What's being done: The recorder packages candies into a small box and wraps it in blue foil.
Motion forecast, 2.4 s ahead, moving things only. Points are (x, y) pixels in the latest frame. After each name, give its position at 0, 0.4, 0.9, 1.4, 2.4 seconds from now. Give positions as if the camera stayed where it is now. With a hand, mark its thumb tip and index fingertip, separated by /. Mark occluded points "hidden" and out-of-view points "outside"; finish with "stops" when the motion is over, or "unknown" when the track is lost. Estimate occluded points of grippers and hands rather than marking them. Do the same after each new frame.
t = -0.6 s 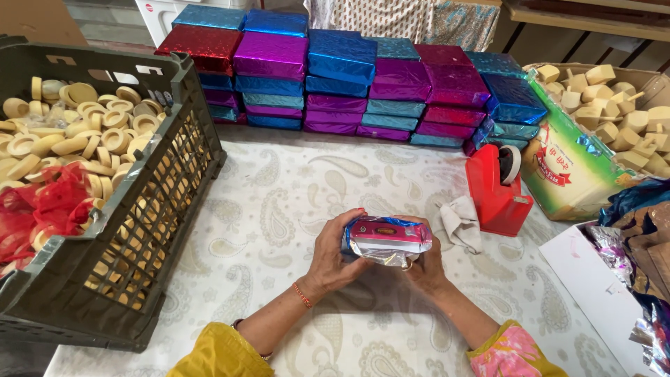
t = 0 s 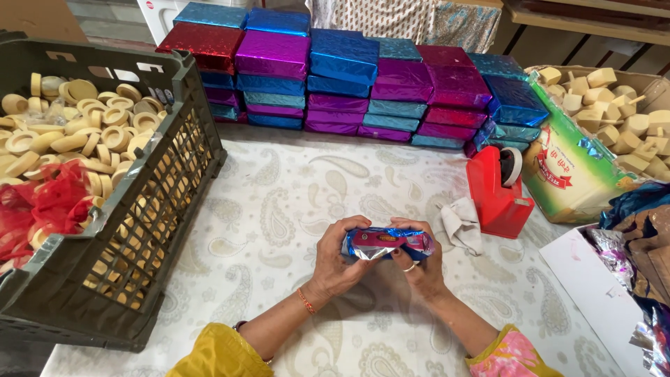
small box in blue foil wrapping: (387, 244) (387, 248) (388, 248) (388, 246) (369, 235)
left hand: (373, 255)/(364, 224) (377, 246)/(362, 227) (380, 246)/(374, 233) (380, 243)/(377, 230) (363, 225)/(361, 221)

